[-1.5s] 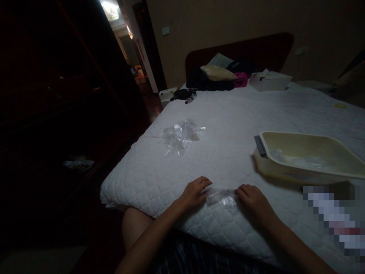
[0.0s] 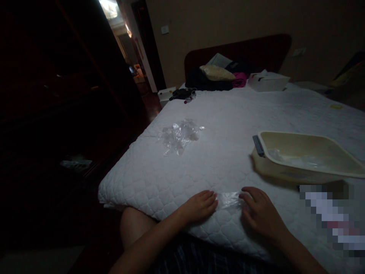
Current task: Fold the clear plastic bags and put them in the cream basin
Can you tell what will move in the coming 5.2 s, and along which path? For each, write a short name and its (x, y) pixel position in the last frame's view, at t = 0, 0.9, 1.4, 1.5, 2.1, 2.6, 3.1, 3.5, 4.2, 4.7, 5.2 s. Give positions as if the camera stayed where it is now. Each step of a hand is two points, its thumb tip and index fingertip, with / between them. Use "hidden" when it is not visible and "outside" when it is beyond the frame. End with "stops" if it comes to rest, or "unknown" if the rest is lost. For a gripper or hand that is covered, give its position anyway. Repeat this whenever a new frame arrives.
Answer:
clear plastic bag: (228, 200) (230, 198) (222, 196) (223, 199) (221, 199) (217, 184) (214, 180) (216, 184) (243, 187) (275, 189) (348, 148)
left hand: (214, 209)/(218, 203) (212, 225)/(217, 206) (212, 228)/(216, 214) (207, 217)/(213, 210) (214, 201)/(217, 197) (212, 188)/(210, 180) (211, 185)/(209, 176) (211, 194)/(216, 183) (234, 188)/(230, 185) (267, 189)/(259, 188) (241, 178)/(242, 182)
right hand: (241, 206)/(236, 197) (245, 204)/(242, 190) (233, 203)/(226, 199) (234, 201)/(227, 198) (231, 201)/(224, 195) (226, 188)/(228, 187) (222, 193)/(216, 187) (221, 195)/(216, 184) (251, 180)/(246, 174) (281, 181)/(273, 179) (347, 143)/(348, 141)

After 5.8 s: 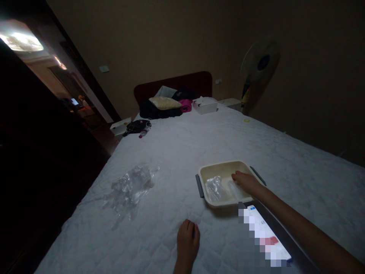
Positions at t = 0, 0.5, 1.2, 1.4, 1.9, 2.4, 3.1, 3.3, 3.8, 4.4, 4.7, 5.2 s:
clear plastic bag: hidden hidden hidden hidden (117, 195) outside (176, 256) (177, 247) (176, 239) (177, 242) (176, 239) (173, 239)
left hand: (194, 226)/(196, 231) (193, 227)/(196, 230) (139, 232)/(143, 228) (125, 210)/(124, 207) (127, 197)/(128, 196) (127, 255)/(129, 254) (151, 229)/(151, 228) (149, 227)/(149, 224) (146, 262)/(151, 253) (149, 262)/(153, 257) (150, 259)/(154, 254) (153, 251)/(154, 250)
right hand: (238, 181)/(234, 181) (238, 185)/(234, 185) (163, 241)/(158, 231) (163, 245)/(159, 233) (162, 246)/(161, 232) (163, 243)/(163, 227) (174, 216)/(177, 212) (173, 209)/(174, 204) (164, 257)/(158, 254) outside/(155, 260) (159, 263)/(158, 250) (161, 251)/(162, 239)

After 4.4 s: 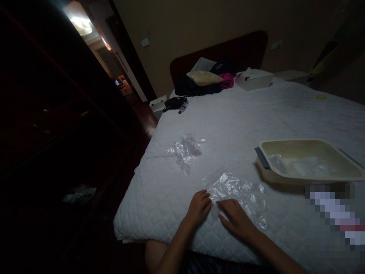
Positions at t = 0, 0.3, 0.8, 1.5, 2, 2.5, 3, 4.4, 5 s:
clear plastic bag: (236, 197) (235, 195) (231, 195) (229, 192) (229, 189) (229, 194) (229, 195) (229, 200) (229, 199)
left hand: (210, 204)/(213, 202) (211, 202)/(213, 201) (213, 198)/(214, 198) (218, 208)/(221, 204) (222, 210)/(223, 208) (222, 216)/(224, 210) (221, 217)/(224, 213) (234, 229)/(234, 225) (232, 231)/(233, 226)
right hand: (221, 215)/(216, 204) (221, 207)/(217, 199) (221, 200)/(220, 193) (236, 206)/(231, 205) (234, 212)/(226, 206) (230, 209)/(229, 210) (228, 202)/(228, 203) (244, 225)/(238, 222) (233, 208)/(235, 211)

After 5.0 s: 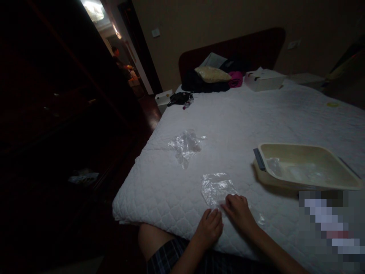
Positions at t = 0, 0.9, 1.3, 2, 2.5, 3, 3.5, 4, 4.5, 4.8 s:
left hand: (221, 224)/(223, 219) (230, 220)/(232, 215) (229, 222)/(231, 217) (239, 225)/(242, 217) (257, 221)/(256, 222) (226, 200)/(225, 201) (228, 213)/(230, 211) (200, 180)/(201, 181) unknown
right hand: (225, 203)/(227, 206) (247, 218)/(238, 212) (239, 211)/(235, 205) (257, 207)/(251, 202) (258, 207)/(253, 203) (243, 211)/(238, 204) (240, 214)/(234, 209) (236, 182)/(235, 183) stops

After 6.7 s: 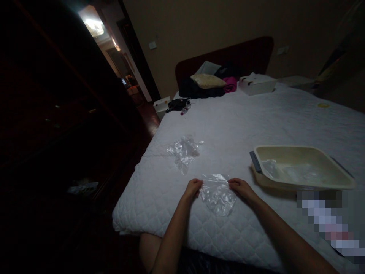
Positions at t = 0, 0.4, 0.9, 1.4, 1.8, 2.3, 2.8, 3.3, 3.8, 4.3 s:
clear plastic bag: (217, 195) (218, 195) (217, 199) (217, 199) (217, 200) (218, 199) (221, 205) (221, 204) (223, 208) (222, 211)
left hand: (201, 180)/(202, 182) (202, 179)/(202, 182) (201, 183)/(202, 181) (203, 186)/(201, 181) (204, 186)/(202, 181) (203, 191)/(203, 183) (206, 202)/(207, 203) (207, 203)/(208, 203) (209, 208)/(210, 209) (208, 215)/(211, 215)
right hand: (228, 184)/(227, 183) (228, 181)/(227, 181) (227, 183)/(225, 181) (227, 183)/(226, 184) (226, 189)/(225, 180) (229, 188)/(227, 187) (233, 199)/(231, 201) (233, 197)/(230, 199) (239, 204)/(234, 206) (242, 213)/(234, 212)

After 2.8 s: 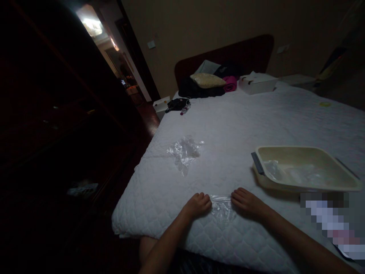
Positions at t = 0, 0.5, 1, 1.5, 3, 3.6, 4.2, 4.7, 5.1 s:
clear plastic bag: (222, 208) (223, 207) (225, 211) (224, 213) (222, 216) (223, 212) (225, 209) (225, 209) (227, 201)
left hand: (207, 204)/(208, 205) (208, 205)/(209, 205) (210, 211)/(211, 212) (209, 218)/(212, 218) (210, 215)/(210, 212) (213, 215)/(214, 214) (212, 220)/(215, 215) (214, 234)/(220, 219) (233, 241)/(230, 220)
right hand: (235, 201)/(232, 203) (234, 199)/(231, 201) (241, 207)/(236, 208) (244, 216)/(236, 215) (237, 212)/(232, 210) (238, 209)/(235, 211) (224, 225)/(218, 208) (240, 217)/(235, 201) (236, 222)/(223, 210)

